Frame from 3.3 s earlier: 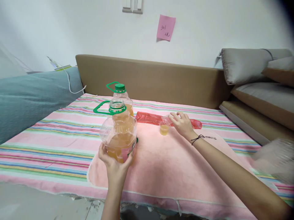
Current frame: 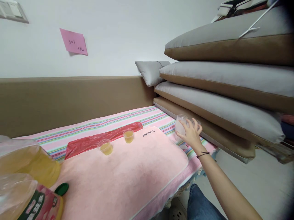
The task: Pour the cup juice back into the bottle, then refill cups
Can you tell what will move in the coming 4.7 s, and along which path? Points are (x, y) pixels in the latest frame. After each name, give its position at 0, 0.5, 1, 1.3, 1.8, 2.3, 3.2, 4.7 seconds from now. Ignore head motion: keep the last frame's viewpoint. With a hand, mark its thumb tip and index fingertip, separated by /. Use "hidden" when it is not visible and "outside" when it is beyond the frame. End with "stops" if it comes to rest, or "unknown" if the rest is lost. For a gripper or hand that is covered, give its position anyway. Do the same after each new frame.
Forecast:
clear plastic cup: (129, 136) (129, 136) (132, 140) (128, 137) (62, 151) (12, 168) (9, 168) outside
right hand: (177, 130)/(180, 122) (131, 149)/(135, 137) (123, 142)/(129, 134) (118, 141)/(124, 130) outside/(27, 147) outside outside outside

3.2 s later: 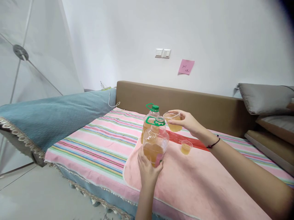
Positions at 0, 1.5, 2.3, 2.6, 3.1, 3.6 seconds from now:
clear plastic cup: (174, 120) (174, 117) (173, 115) (173, 115) (172, 113) (171, 112)
right hand: (167, 122)/(168, 113) (167, 121)/(166, 113) (168, 121)/(164, 113) (168, 121)/(164, 112) stops

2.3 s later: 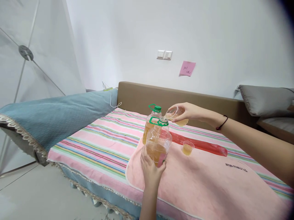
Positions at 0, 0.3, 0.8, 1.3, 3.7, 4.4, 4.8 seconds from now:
clear plastic cup: (177, 116) (176, 115) (175, 114) (174, 112) outside outside outside
right hand: (171, 121)/(168, 113) (171, 121)/(167, 113) (172, 121)/(166, 113) (173, 121)/(165, 113) outside outside outside

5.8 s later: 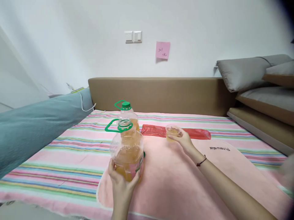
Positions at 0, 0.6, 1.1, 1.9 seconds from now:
clear plastic cup: (172, 133) (132, 127) (129, 127) (125, 124)
left hand: (137, 169)/(109, 159) (133, 175)/(108, 162) (133, 177)/(110, 164) (133, 178)/(111, 164)
right hand: (167, 137)/(170, 129) (128, 130)/(131, 116) (125, 131)/(127, 119) (124, 131)/(122, 120)

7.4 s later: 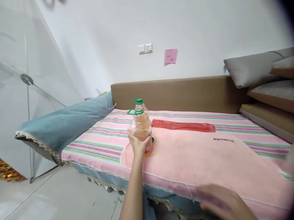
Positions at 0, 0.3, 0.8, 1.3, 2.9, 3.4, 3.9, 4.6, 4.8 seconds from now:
green bottle cap: (153, 140) (152, 137) (150, 113) (136, 109) (140, 106) stops
left hand: (150, 136)/(128, 128) (149, 138)/(129, 131) (148, 140)/(129, 131) (147, 139)/(129, 132) (163, 146)/(146, 137) outside (240, 209)/(237, 205) (175, 134)/(180, 151) (175, 135)/(180, 152)
right hand: (192, 180)/(186, 176) (154, 140)/(149, 133) (149, 118)/(153, 108) (138, 114)/(132, 110) unknown

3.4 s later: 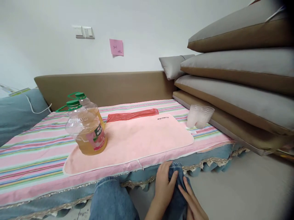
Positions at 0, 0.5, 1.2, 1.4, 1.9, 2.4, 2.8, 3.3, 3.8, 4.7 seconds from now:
large juice bottle with pink label: (86, 130) (86, 130) (86, 130) (86, 130) (86, 130) (86, 130) (86, 130) (87, 137) stops
green bottle cap: (73, 103) (73, 103) (73, 103) (73, 103) (73, 103) (73, 103) (73, 103) (72, 110) (70, 107) hidden
left hand: (175, 172)/(174, 163) (162, 163)/(162, 161) (123, 126)/(127, 140) (124, 127)/(127, 141) (125, 125)/(130, 139) (124, 126)/(130, 140) (117, 136)/(114, 133) (87, 145)/(62, 145) (95, 145)/(70, 141) (95, 145)/(70, 140)

